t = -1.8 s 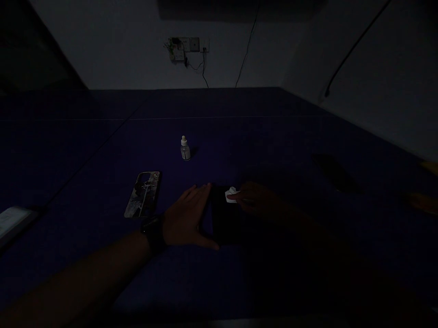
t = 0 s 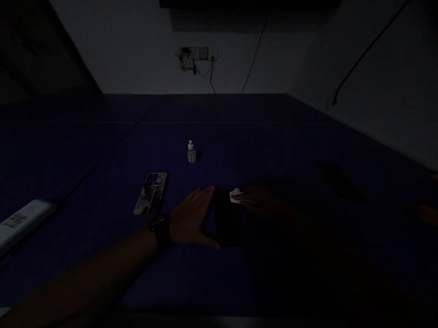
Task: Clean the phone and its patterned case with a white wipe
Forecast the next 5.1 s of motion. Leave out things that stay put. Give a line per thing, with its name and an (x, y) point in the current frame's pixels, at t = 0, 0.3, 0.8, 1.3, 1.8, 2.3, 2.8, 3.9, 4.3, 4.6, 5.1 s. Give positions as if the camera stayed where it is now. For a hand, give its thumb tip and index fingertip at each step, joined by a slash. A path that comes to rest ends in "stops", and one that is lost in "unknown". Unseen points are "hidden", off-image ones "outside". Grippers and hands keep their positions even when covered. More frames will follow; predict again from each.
white wipe: (235, 196) (235, 193) (233, 190) (235, 199) (233, 192) (232, 192) (231, 200) (233, 190) (221, 195) (219, 193) (220, 205)
right hand: (242, 203)/(230, 199) (240, 200)/(230, 194) (240, 199)/(229, 195) (241, 204)/(229, 201) (238, 201)/(228, 197) (237, 199)/(229, 198) (238, 205)/(228, 203) (241, 196)/(230, 192) (230, 205)/(215, 204) (229, 202)/(214, 199) (232, 209)/(218, 209)

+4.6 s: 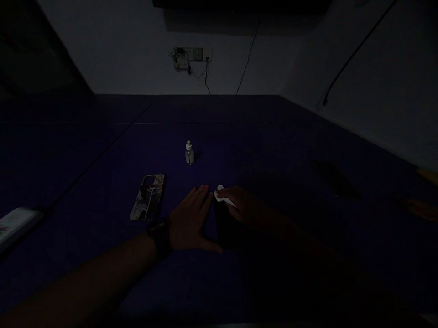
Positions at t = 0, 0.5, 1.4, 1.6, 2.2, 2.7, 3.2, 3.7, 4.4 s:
white wipe: (220, 194) (221, 207) (224, 192) (220, 205) (234, 191) (228, 197) (231, 202) (231, 199) (228, 208)
right hand: (230, 203)/(215, 200) (233, 210)/(219, 211) (233, 201)/(219, 204) (234, 206)/(219, 209) (246, 198)/(229, 198) (244, 203)/(227, 205) (248, 207)/(230, 207) (245, 209)/(228, 206) (244, 215)/(226, 214)

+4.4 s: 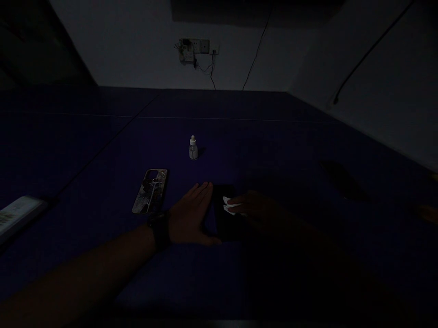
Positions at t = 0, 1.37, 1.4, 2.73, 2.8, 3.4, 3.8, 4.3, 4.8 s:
white wipe: (229, 205) (238, 204) (237, 206) (217, 202) (219, 210) (230, 209) (222, 226) (219, 220) (224, 216)
right hand: (246, 212)/(228, 211) (248, 209)/(230, 210) (248, 211)/(230, 213) (234, 213)/(216, 210) (236, 215)/(218, 215) (244, 216)/(226, 214) (240, 234)/(219, 235) (239, 231)/(219, 233) (240, 226)/(221, 227)

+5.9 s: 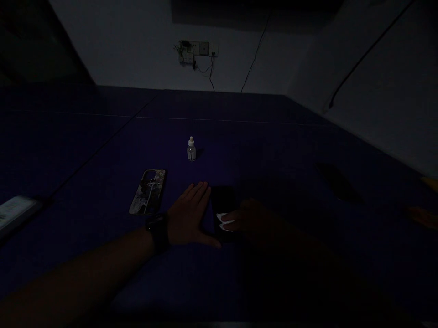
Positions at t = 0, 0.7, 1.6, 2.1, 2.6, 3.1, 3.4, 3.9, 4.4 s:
white wipe: (223, 221) (229, 225) (239, 223) (239, 230) (232, 205) (228, 208) (231, 202) (229, 212) (237, 211)
right hand: (238, 233)/(221, 239) (249, 231)/(230, 235) (253, 232)/(236, 237) (254, 236)/(239, 242) (247, 216)/(227, 210) (247, 218)/(226, 214) (248, 213)/(228, 210) (246, 217)/(228, 218) (249, 216)/(231, 217)

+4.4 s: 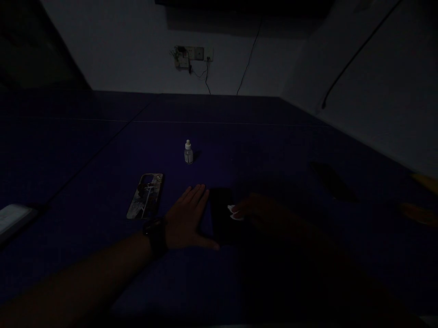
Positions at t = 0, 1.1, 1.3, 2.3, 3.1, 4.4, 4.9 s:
white wipe: (234, 212) (231, 215) (225, 203) (233, 211) (222, 193) (231, 196) (216, 199)
right hand: (246, 217)/(229, 218) (245, 216)/(228, 220) (243, 213)/(224, 213) (245, 212)/(230, 218) (240, 203)/(220, 200) (241, 201)/(225, 201) (224, 210)/(212, 203)

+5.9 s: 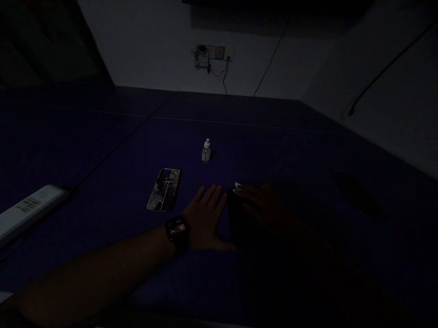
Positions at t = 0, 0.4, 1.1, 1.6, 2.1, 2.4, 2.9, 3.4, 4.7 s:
white wipe: (237, 189) (238, 191) (234, 192) (234, 201) (238, 197) (235, 190) (233, 201) (245, 203) (247, 191)
right hand: (243, 206)/(232, 194) (245, 206)/(233, 196) (244, 209)/(232, 199) (244, 209)/(232, 205) (248, 207)/(235, 205) (243, 208)/(232, 197) (244, 213)/(231, 205) (253, 210)/(242, 207) (254, 206)/(241, 200)

